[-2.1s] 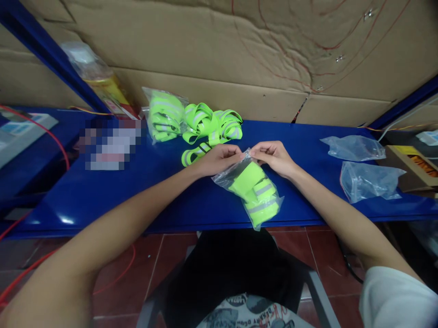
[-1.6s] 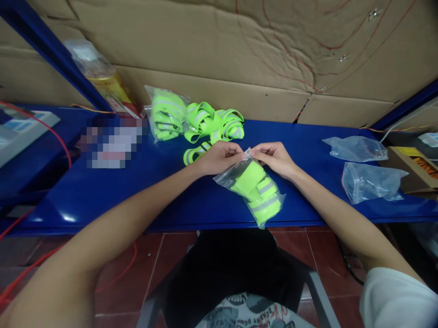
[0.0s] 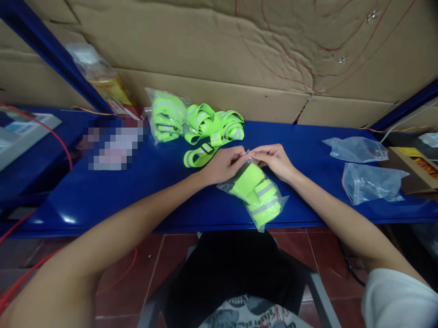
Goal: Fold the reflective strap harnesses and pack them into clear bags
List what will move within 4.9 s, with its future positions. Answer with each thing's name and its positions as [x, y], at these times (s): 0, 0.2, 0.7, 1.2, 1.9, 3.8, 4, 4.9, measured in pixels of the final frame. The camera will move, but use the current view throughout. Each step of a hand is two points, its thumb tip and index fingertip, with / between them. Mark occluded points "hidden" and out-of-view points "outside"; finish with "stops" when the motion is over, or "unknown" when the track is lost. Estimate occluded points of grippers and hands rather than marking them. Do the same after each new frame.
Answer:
clear bag with one folded neon harness: [256, 190] [255, 188] [257, 135] [260, 129] [268, 129] stops
neon reflective strap harness: [221, 135] [221, 135] [221, 135] [221, 135] [230, 127] [243, 205] [250, 208] [258, 180]
left hand: [251, 157]/[240, 165] [249, 152]/[237, 162] [222, 123]/[221, 122] [231, 149]/[235, 141] [234, 146]/[241, 127] [245, 171]/[243, 168] [244, 176]/[246, 170] [216, 159]/[225, 155]
right hand: [246, 155]/[247, 157] [255, 141]/[247, 151] [264, 134]/[261, 139] [260, 143]/[273, 127] [253, 151]/[254, 146] [257, 207]/[235, 155] [243, 202]/[233, 173] [303, 127]/[292, 143]

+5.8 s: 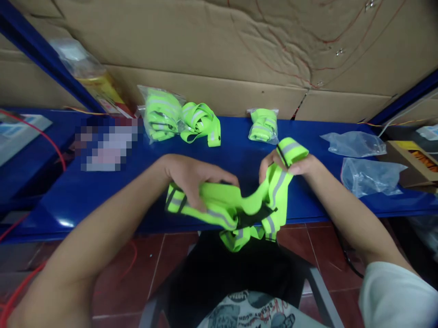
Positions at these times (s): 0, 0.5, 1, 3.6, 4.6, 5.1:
neon reflective strap harness: [243, 208] [252, 186] [261, 182] [251, 183] [246, 177] [242, 167]
left hand: [197, 225]/[235, 203] [201, 173]/[207, 163] [192, 171]/[203, 159] unknown
right hand: [301, 174]/[293, 174] [293, 143]/[292, 145] [298, 129]/[289, 117] [282, 150]/[292, 146] [279, 153]/[291, 151] [283, 135]/[294, 134]

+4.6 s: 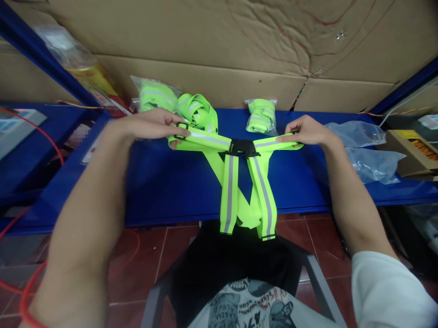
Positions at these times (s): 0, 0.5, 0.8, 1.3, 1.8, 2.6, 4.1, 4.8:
neon reflective strap harness: [244, 169] [240, 159] [240, 158] [238, 153] [238, 153] [239, 156] [238, 174] [240, 174]
right hand: [276, 144]/[289, 142] [281, 126]/[292, 125] [280, 124]/[296, 121] [291, 109]/[300, 117] [286, 109]/[294, 99] [306, 109]/[301, 101] [264, 123]/[262, 117] [254, 137]/[246, 121]

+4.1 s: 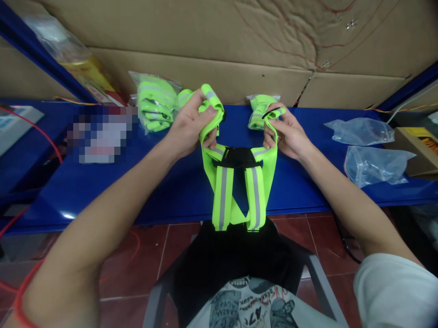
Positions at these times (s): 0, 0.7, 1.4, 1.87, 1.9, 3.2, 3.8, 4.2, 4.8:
neon reflective strap harness: [240, 173] [242, 173] [242, 175] [243, 175] [243, 175] [242, 177] [242, 178] [245, 173] [250, 177]
left hand: [220, 108]/[219, 105] [247, 147]/[244, 131] [245, 167]/[237, 141] [242, 161]/[239, 134] [242, 160]/[240, 134] [242, 157]/[246, 151] [253, 154]/[247, 142] [229, 146]/[229, 138] [237, 153]/[231, 138]
right hand: [267, 120]/[265, 113] [257, 135]/[248, 118] [245, 160]/[243, 145] [250, 155]/[249, 140] [251, 154]/[250, 140] [242, 157]/[245, 141] [239, 158]/[238, 136] [244, 164]/[241, 132] [249, 157]/[247, 142]

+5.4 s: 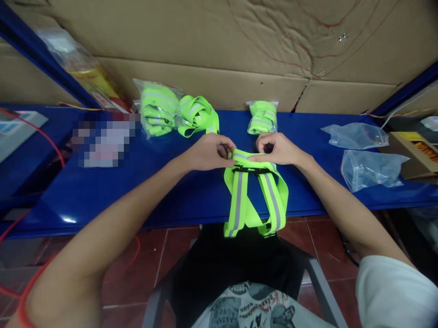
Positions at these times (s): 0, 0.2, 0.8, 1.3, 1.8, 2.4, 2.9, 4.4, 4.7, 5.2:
neon reflective strap harness: [253, 186] [253, 186] [252, 186] [251, 183] [251, 182] [248, 179] [249, 179] [246, 160] [245, 165] [249, 171]
left hand: [235, 165]/[235, 155] [235, 167]/[235, 157] [237, 166]/[237, 154] [241, 158]/[234, 141] [244, 148]/[240, 141] [239, 148]/[237, 143] [236, 147]/[231, 145] [228, 130]/[221, 115] [228, 134]/[222, 119] [235, 143]/[233, 130]
right hand: [250, 164]/[264, 156] [252, 168]/[256, 156] [250, 170]/[257, 161] [247, 163]/[253, 151] [248, 153]/[252, 143] [248, 150]/[247, 140] [250, 154]/[249, 140] [254, 139]/[250, 121] [260, 129]/[252, 127] [249, 146]/[254, 122]

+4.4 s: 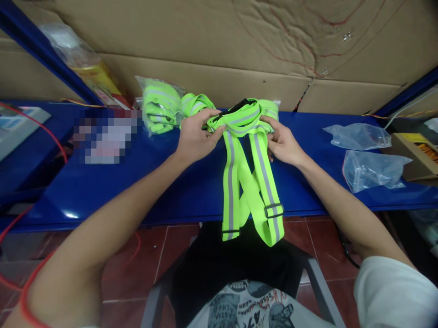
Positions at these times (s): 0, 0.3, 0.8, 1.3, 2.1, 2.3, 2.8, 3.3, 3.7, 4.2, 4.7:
neon reflective strap harness: [247, 159] [246, 164] [249, 170] [248, 172] [247, 181] [247, 180] [241, 175] [231, 182] [227, 180] [228, 172] [231, 165]
left hand: [229, 129]/[222, 114] [229, 133]/[224, 117] [236, 142]/[234, 128] [237, 143]/[234, 131] [230, 158]/[240, 155] [232, 158]/[239, 155] [236, 151]/[238, 133] [236, 152]/[230, 146] [231, 158]/[232, 146] [232, 158]/[228, 133] [231, 151]/[230, 131]
right hand: [255, 138]/[251, 120] [261, 128]/[253, 126] [250, 145]/[256, 121] [252, 148]/[255, 135] [256, 155]/[258, 143] [257, 157]/[259, 146] [257, 155]/[253, 134] [256, 151]/[254, 145] [255, 157]/[253, 143] [250, 163]/[253, 148] [252, 157]/[250, 141]

